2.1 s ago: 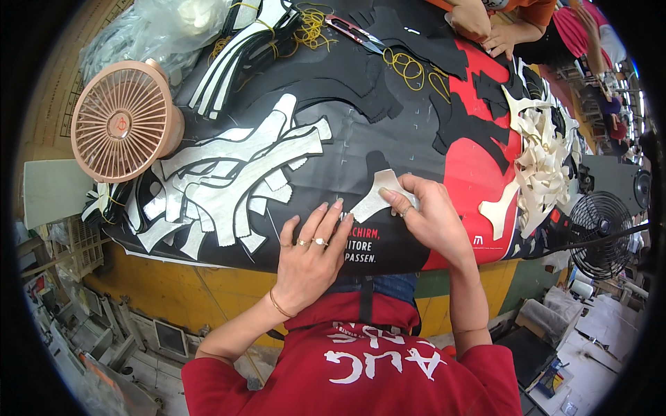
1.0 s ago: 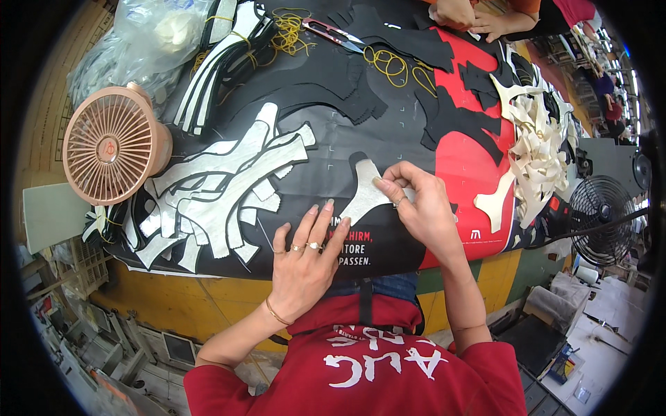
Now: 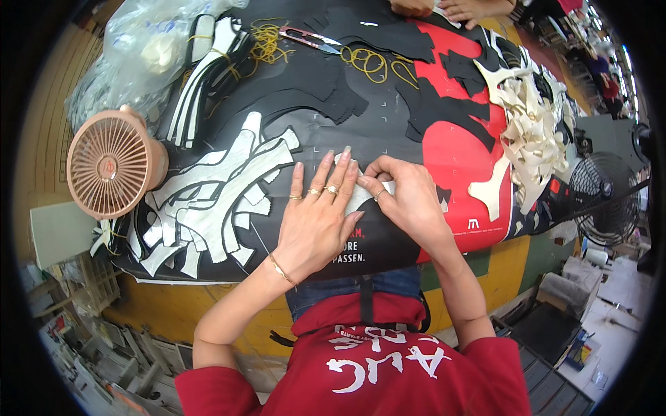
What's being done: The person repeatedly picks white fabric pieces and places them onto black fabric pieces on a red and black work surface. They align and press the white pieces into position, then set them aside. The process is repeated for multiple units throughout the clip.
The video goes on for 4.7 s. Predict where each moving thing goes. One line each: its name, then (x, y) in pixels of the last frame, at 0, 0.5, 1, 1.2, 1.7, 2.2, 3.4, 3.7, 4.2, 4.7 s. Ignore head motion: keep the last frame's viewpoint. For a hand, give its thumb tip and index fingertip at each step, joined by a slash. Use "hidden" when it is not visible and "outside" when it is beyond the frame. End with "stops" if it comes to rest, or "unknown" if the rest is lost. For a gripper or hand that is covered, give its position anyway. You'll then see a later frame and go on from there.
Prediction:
white Y-shaped fabric piece: (359, 194) (363, 191) (363, 179) (354, 186) (352, 185) (349, 184) (227, 171) (214, 190) stops
black Y-shaped fabric piece: (362, 180) (362, 180) (362, 180) (362, 180) (362, 180) (362, 180) (231, 173) (219, 192) stops
cream Y-shaped fabric piece: (490, 190) (490, 190) (490, 190) (490, 190) (490, 190) (490, 190) (481, 193) (466, 192) (484, 194) (486, 196)
left hand: (358, 213)/(353, 163) (349, 223)/(368, 184) (372, 237)/(376, 180) (405, 247)/(402, 187) unknown
right hand: (365, 179)/(375, 175) (403, 186)/(420, 190) (400, 185)/(427, 186) (416, 185)/(435, 173) (435, 188)/(452, 180) (445, 190)/(453, 187) (479, 191)/(490, 192) (468, 192)/(466, 188) (472, 207)/(485, 199) (469, 219)/(473, 211)

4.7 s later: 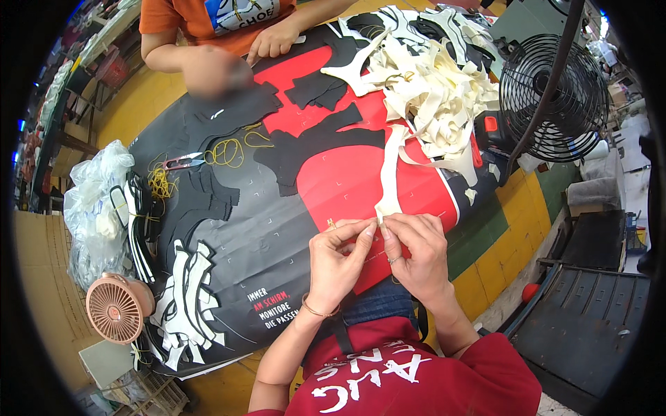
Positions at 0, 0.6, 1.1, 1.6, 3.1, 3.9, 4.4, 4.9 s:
cream Y-shaped fabric piece: (389, 201) (389, 201) (388, 199) (385, 201) (366, 194) (363, 185) stops
white Y-shaped fabric piece: hidden hidden (394, 219) (384, 209) (498, 200) (365, 256) (403, 248) (411, 236)
black Y-shaped fabric piece: hidden hidden hidden hidden hidden (287, 159) (291, 152) (273, 205)
left hand: (371, 228)/(374, 219) (370, 226)/(371, 219) (352, 214)/(348, 208) (367, 224)/(366, 212) (330, 195)/(332, 197) (355, 260)/(351, 225) (280, 138)/(268, 121) (288, 180)/(291, 162)
right hand: (386, 232)/(386, 221) (387, 229)/(388, 222) (406, 209)/(402, 205) (385, 221)/(380, 216) (529, 207)/(517, 198) (384, 231)/(385, 216) (405, 232)/(409, 240) (425, 216)/(417, 217)

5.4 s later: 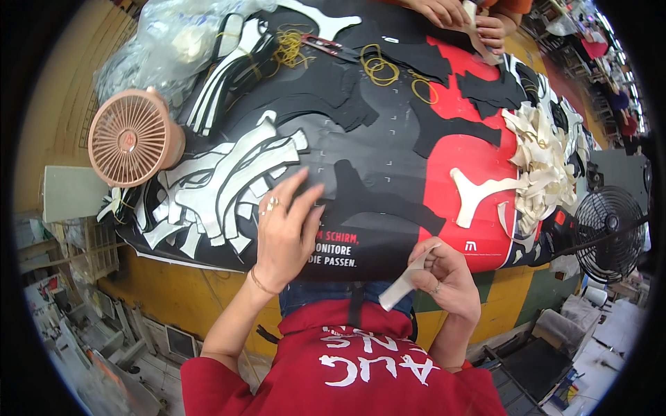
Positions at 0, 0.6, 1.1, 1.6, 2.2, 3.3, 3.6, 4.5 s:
white Y-shaped fabric piece: (406, 281) (339, 205) (336, 204) (334, 204) (344, 195) (350, 210) (349, 212) (335, 215)
left hand: (318, 213)/(319, 191) (319, 250)/(328, 229) (322, 252)/(329, 232) (323, 250)/(333, 227) (319, 252)/(332, 227) (326, 236)/(346, 203) (322, 238)/(343, 204) (364, 270)/(369, 216)
right hand: (409, 274)/(410, 258) (362, 206)/(360, 200) (366, 206)/(361, 201) (359, 209)/(359, 197) (363, 199)/(375, 173) (398, 225)/(410, 212) (393, 222)/(409, 209) (381, 257)/(384, 241)

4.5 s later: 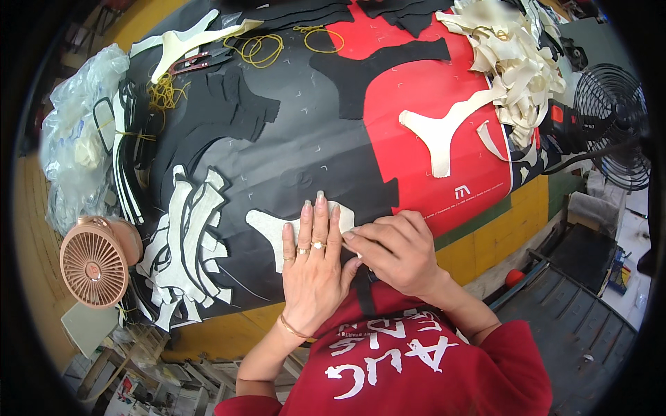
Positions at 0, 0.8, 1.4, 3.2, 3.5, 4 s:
white Y-shaped fabric piece: (291, 231) (291, 228) (283, 222) (178, 259) stops
white Y-shaped fabric piece: hidden hidden hidden (518, 137) (437, 184) (381, 232)
right hand: (362, 247)/(355, 233) (389, 184)/(410, 165) (332, 251)/(336, 194) (497, 140)/(540, 144) (439, 210)/(453, 210) (402, 219)/(405, 214)

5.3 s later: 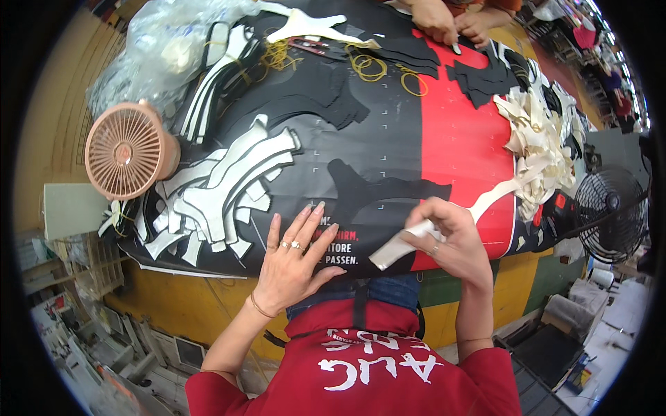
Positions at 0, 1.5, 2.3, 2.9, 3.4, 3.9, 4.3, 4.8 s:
white Y-shaped fabric piece: (408, 241) (357, 205) (353, 191) (355, 190) (339, 201) (338, 204) (319, 207) (315, 214)
right hand: (405, 234)/(411, 225) (367, 196)/(355, 189) (359, 187)/(361, 152) (359, 189)/(362, 142) (387, 193)/(402, 189) (388, 195)/(404, 196) (373, 200)/(396, 185) (403, 200)/(422, 180)

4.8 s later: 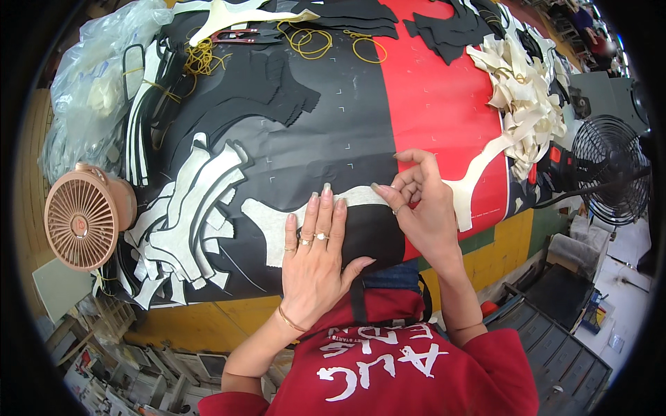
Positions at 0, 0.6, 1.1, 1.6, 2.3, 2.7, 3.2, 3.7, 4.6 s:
cream Y-shaped fabric piece: (463, 187) (463, 187) (463, 187) (463, 187) (463, 187) (463, 187) (463, 187) (463, 187) (472, 172)
white Y-shaped fabric piece: (287, 223) (283, 219) (288, 216) (320, 246) (181, 210) (174, 223) stops
black Y-shaped fabric piece: (291, 215) (291, 215) (291, 215) (335, 263) (189, 214) (182, 228) stops
black Y-shaped fabric piece: hidden hidden hidden hidden (250, 91) (250, 91) (249, 85) (415, 127) (432, 118)
left hand: (368, 259)/(336, 200) (365, 251)/(334, 197) (364, 232)/(336, 182) (343, 220)/(323, 207) (210, 178)/(176, 154) (308, 216)/(278, 184) (309, 224)/(282, 194) (254, 192)/(195, 163) (270, 160)/(228, 114)
right hand: (381, 186)/(398, 159) (383, 176)/(407, 162) (369, 170)/(392, 151) (379, 151)/(383, 154) (375, 155)/(382, 159) (324, 140)/(336, 132) (265, 94)/(277, 78) (417, 141)/(438, 120) (442, 198)/(462, 172)

